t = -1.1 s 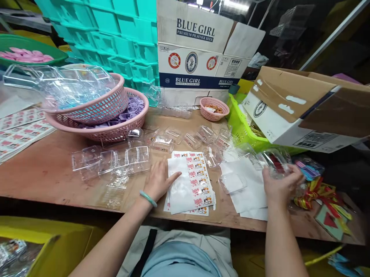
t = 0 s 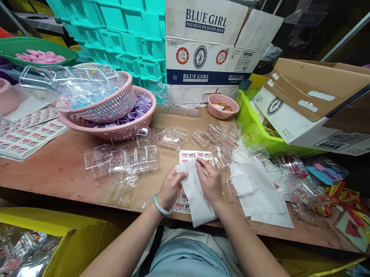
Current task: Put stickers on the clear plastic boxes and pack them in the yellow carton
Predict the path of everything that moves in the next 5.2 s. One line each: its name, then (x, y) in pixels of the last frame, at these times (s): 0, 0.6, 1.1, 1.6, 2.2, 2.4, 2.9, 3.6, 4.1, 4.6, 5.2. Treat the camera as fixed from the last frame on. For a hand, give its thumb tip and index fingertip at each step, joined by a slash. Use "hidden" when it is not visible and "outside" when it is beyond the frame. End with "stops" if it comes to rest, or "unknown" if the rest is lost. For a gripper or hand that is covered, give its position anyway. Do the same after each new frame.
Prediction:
clear plastic box: (220, 158) (220, 158) (220, 158) (221, 156) (195, 172) (193, 174) (192, 173) (193, 173) (192, 172) (194, 170) (197, 169)
cartoon sticker: (199, 164) (210, 160) (197, 173) (228, 147) (206, 166) (200, 170) (196, 173) (196, 174) (196, 176) (199, 174) (200, 169)
left hand: (189, 172)/(190, 166) (184, 168)/(183, 165) (198, 171)/(199, 169) (198, 169)/(198, 166) (180, 176)/(183, 165) (180, 175)/(184, 167) (181, 173)/(184, 167) (181, 172)/(185, 167) (188, 177)/(185, 168) (191, 178)/(188, 167) (191, 170)/(190, 162)
right hand: (196, 166)/(194, 160) (214, 156)/(214, 157) (197, 181)/(198, 167) (227, 154)/(232, 143) (204, 168)/(206, 163) (200, 170)/(205, 169) (197, 176)/(201, 175) (196, 176)/(199, 176) (196, 175)/(198, 178) (199, 173)/(213, 158) (204, 167)/(209, 159)

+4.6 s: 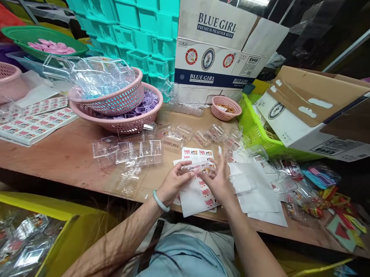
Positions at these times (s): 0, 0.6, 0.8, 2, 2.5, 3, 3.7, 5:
left hand: (195, 172)/(191, 163) (195, 164)/(193, 158) (194, 166)/(184, 152) (201, 176)/(188, 159) stops
right hand: (202, 168)/(215, 155) (207, 162)/(211, 156) (209, 161)/(211, 159) (199, 170)/(196, 171) (201, 170)/(196, 168) (201, 169)/(196, 167) (202, 170)/(199, 168) (205, 173)/(205, 176)

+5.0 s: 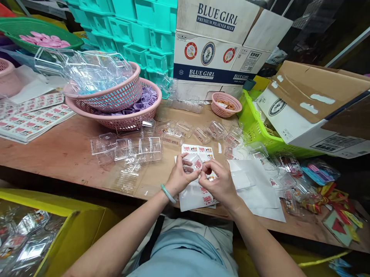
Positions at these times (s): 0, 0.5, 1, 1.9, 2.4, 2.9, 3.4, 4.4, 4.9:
partly used sticker sheet: (196, 185) (196, 185) (196, 185) (196, 185) (196, 185) (196, 185) (196, 185) (196, 185) (194, 169)
left hand: (201, 172)/(188, 155) (201, 172)/(189, 155) (200, 169)/(189, 154) (200, 170)/(189, 154) (200, 170)/(189, 154) (197, 164)/(189, 154) (200, 162)/(198, 150) (193, 176)/(194, 160) (178, 165)/(175, 147)
right hand: (204, 170)/(204, 173) (202, 163)/(199, 164) (203, 164)/(203, 166) (218, 151)/(223, 146) (201, 161)/(201, 163) (196, 152)/(198, 153) (199, 148)/(193, 147) (202, 139)/(202, 131) (195, 114)/(200, 99)

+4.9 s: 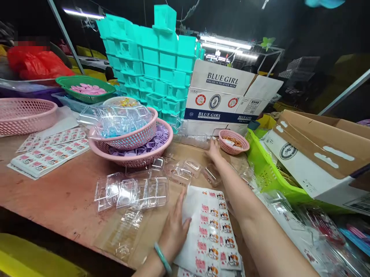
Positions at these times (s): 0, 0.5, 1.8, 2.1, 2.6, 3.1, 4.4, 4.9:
partly used sticker sheet: (208, 229) (206, 222) (185, 262) (192, 256) (201, 246) (202, 253) stops
row of clear plastic boxes: (195, 141) (198, 142) (205, 175) (205, 175) (205, 175) (205, 175) hidden hidden
clear plastic box: hidden hidden hidden hidden hidden hidden (220, 180) (211, 183)
cartoon sticker: hidden hidden (198, 240) (204, 233) (231, 214) (220, 232) (238, 170) (227, 168)
left hand: (188, 217)/(185, 192) (184, 214)/(183, 211) (185, 237)/(186, 223) (191, 241)/(191, 225) (186, 228)/(186, 213) (213, 230)/(217, 229) (216, 204)/(223, 184) (203, 188)/(200, 179)
right hand: (205, 152)/(210, 138) (204, 143)/(208, 135) (184, 246)/(190, 225) (194, 234)/(196, 224) (237, 212)/(233, 210) (215, 243)/(221, 220) (223, 203)/(242, 176) (221, 197)/(230, 166)

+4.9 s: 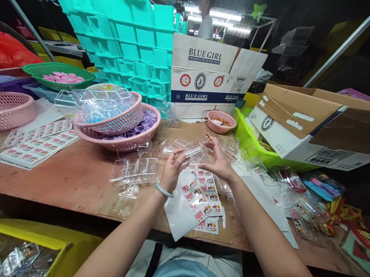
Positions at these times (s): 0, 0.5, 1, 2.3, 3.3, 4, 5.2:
partly used sticker sheet: (191, 203) (191, 203) (191, 203) (191, 203) (190, 207) (177, 200) (177, 200)
clear plastic box: (194, 153) (194, 193) (193, 199) (197, 199) hidden hidden hidden
bunch of clear divided plastic boxes: (135, 171) (135, 171) (135, 171) (135, 171) (135, 171) (116, 175) (69, 160)
cartoon sticker: (207, 138) (201, 192) (196, 203) (204, 210) hidden hidden hidden
left hand: (186, 157)/(185, 152) (182, 186)/(185, 183) (183, 191)/(187, 188) (191, 208)/(188, 192) (190, 194)/(195, 175) (108, 179)/(94, 171) (83, 172)/(83, 157)
right hand: (201, 163)/(210, 138) (203, 190)/(204, 190) (197, 200)/(200, 199) (200, 209)/(214, 184) (231, 191)/(238, 175) (136, 188)/(136, 163) (92, 172)/(84, 160)

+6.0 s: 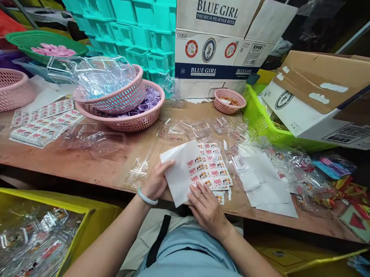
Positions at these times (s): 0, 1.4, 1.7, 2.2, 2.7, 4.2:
clear plastic box: hidden hidden hidden (207, 156) (198, 168) (192, 166)
cartoon sticker: hidden (195, 168) (209, 169) (213, 156) (214, 157) (199, 166)
left hand: (178, 163)/(180, 159) (194, 173)/(194, 166) (203, 170)/(205, 168) (187, 152)/(190, 153) (186, 166)/(186, 156) (185, 168)/(187, 159)
right hand: (193, 207)/(186, 195) (198, 176)/(196, 166) (212, 168)/(208, 164) (209, 158)/(203, 152) (209, 159)/(207, 158) (196, 168)/(195, 170)

